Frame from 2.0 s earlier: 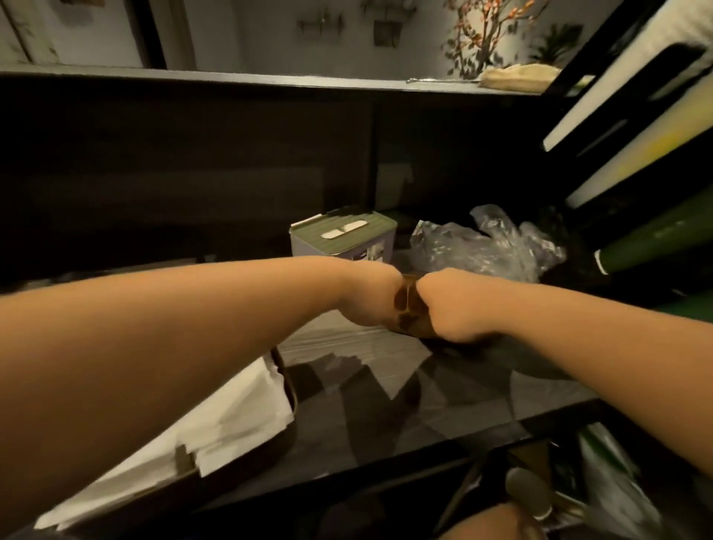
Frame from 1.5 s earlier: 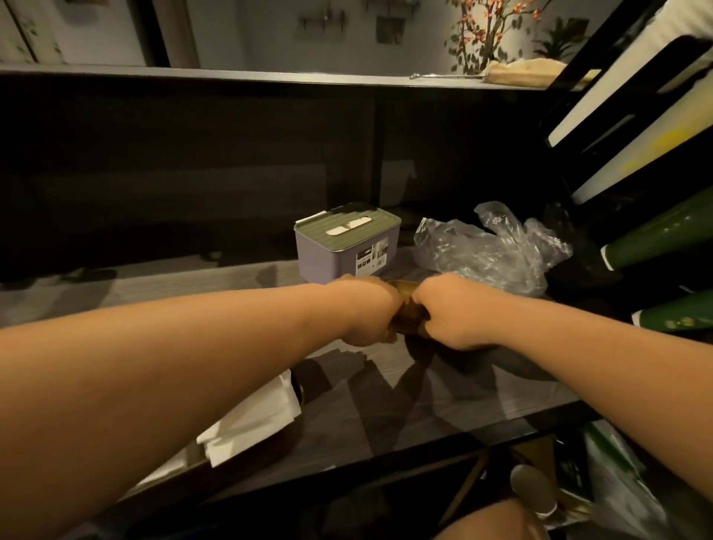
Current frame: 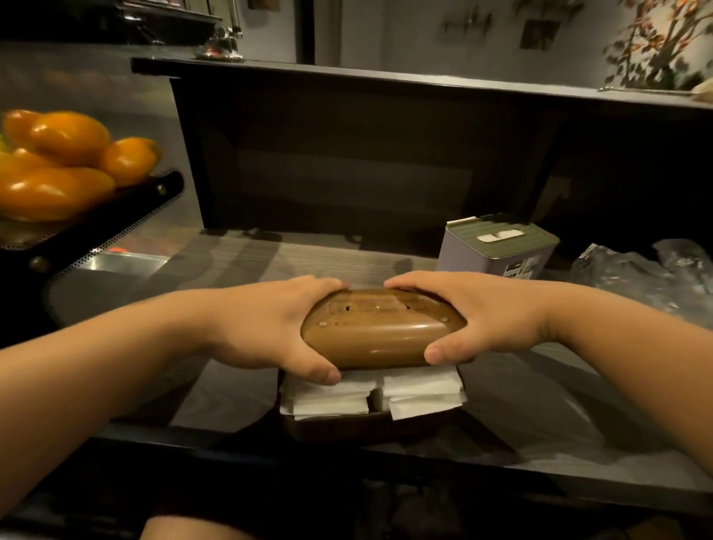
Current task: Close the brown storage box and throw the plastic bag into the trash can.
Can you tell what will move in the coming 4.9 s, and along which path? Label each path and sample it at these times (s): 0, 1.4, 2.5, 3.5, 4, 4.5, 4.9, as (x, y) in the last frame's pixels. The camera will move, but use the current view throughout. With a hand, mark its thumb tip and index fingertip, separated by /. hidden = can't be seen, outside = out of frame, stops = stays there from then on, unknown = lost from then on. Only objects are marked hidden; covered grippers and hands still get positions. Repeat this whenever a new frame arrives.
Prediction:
brown box cover with small feet: (382, 326) (378, 360) (375, 364) (373, 362) (372, 361) (372, 354) (382, 354)
left hand: (340, 381)/(361, 280) (344, 430)/(365, 298) (339, 447)/(362, 303) (350, 451)/(357, 300) (351, 435)/(360, 300) (380, 422)/(369, 295) (390, 421)/(387, 292)
right hand: (419, 359)/(380, 284) (407, 421)/(373, 300) (410, 431)/(377, 300) (409, 431)/(374, 302) (404, 432)/(374, 308) (412, 429)/(388, 295) (432, 412)/(400, 292)

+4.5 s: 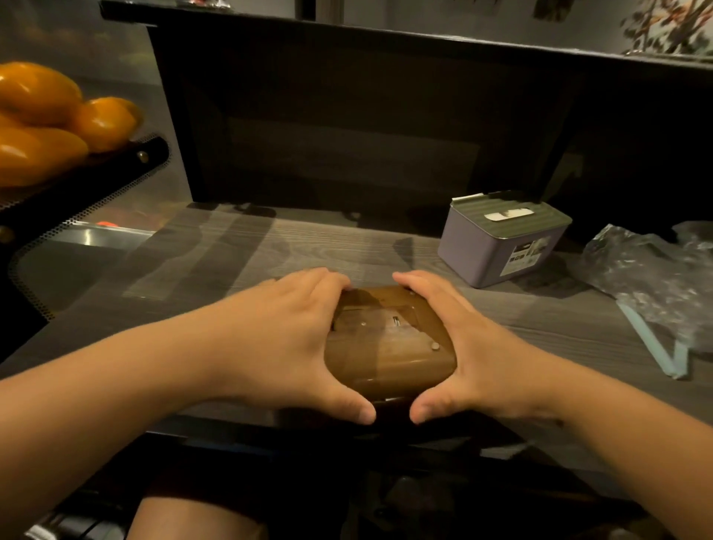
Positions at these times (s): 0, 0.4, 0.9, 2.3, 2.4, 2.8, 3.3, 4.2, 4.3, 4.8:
brown box cover with small feet: (368, 343) (374, 342) (369, 342) (363, 352) (362, 350) (352, 346) (348, 350) (345, 356) (344, 358) (352, 355)
brown slotted tissue box body: (373, 421) (373, 421) (373, 421) (373, 421) (373, 421) (373, 421) (373, 421) (373, 421) (370, 421) (352, 424)
left hand: (374, 416)/(367, 276) (386, 415)/(386, 273) (380, 413)/(382, 268) (376, 422)/(370, 272) (374, 420)/(367, 277) (309, 439)/(299, 276) (303, 442)/(277, 281) (286, 440)/(292, 274) (317, 436)/(312, 255) (332, 397)/(333, 283)
right hand: (410, 424)/(388, 276) (433, 405)/(400, 274) (426, 411)/(399, 276) (375, 428)/(360, 278) (373, 428)/(360, 277) (346, 426)/(337, 277) (320, 423)/(289, 284) (312, 426)/(290, 291) (317, 423)/(296, 290) (351, 326)/(343, 286)

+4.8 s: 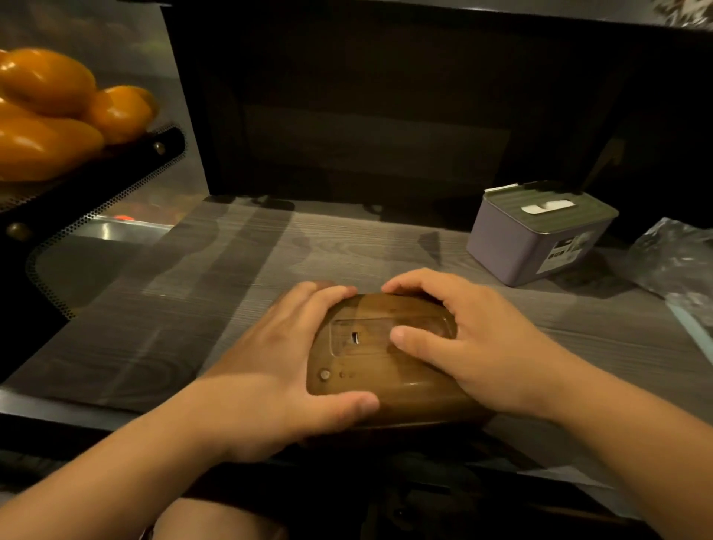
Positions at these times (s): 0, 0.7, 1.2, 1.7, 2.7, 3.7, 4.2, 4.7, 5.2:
brown box cover with small feet: (384, 359) (391, 353) (388, 322) (416, 293) (426, 306) (403, 304) stops
brown slotted tissue box body: (388, 435) (393, 432) (387, 251) (422, 227) (435, 257) (417, 259) stops
clear plastic bag: (674, 269) (674, 269) (674, 269) (674, 269) (674, 269) outside outside outside outside
left hand: (373, 413)/(367, 282) (317, 354)/(323, 308) (351, 265)/(350, 272) (383, 288)/(379, 202) (422, 283)/(431, 240) outside/(709, 333) outside outside outside
right hand: (388, 330)/(376, 285) (412, 314)/(428, 294) (422, 291)/(429, 258) (451, 295)/(464, 207) (453, 294)/(454, 234) outside outside outside outside

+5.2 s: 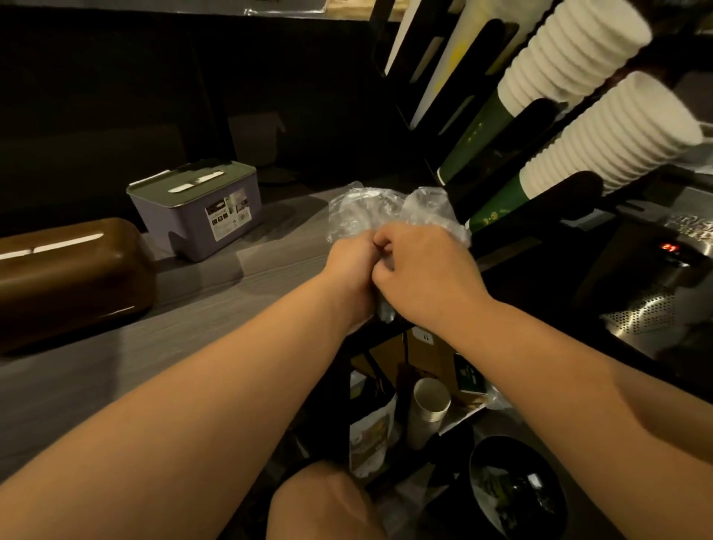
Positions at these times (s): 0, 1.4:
clear plastic bag: (396, 223) (569, 437)
left hand: (388, 248)/(398, 250) (548, 448)/(545, 433)
right hand: (379, 253)/(375, 237) (548, 445)/(545, 434)

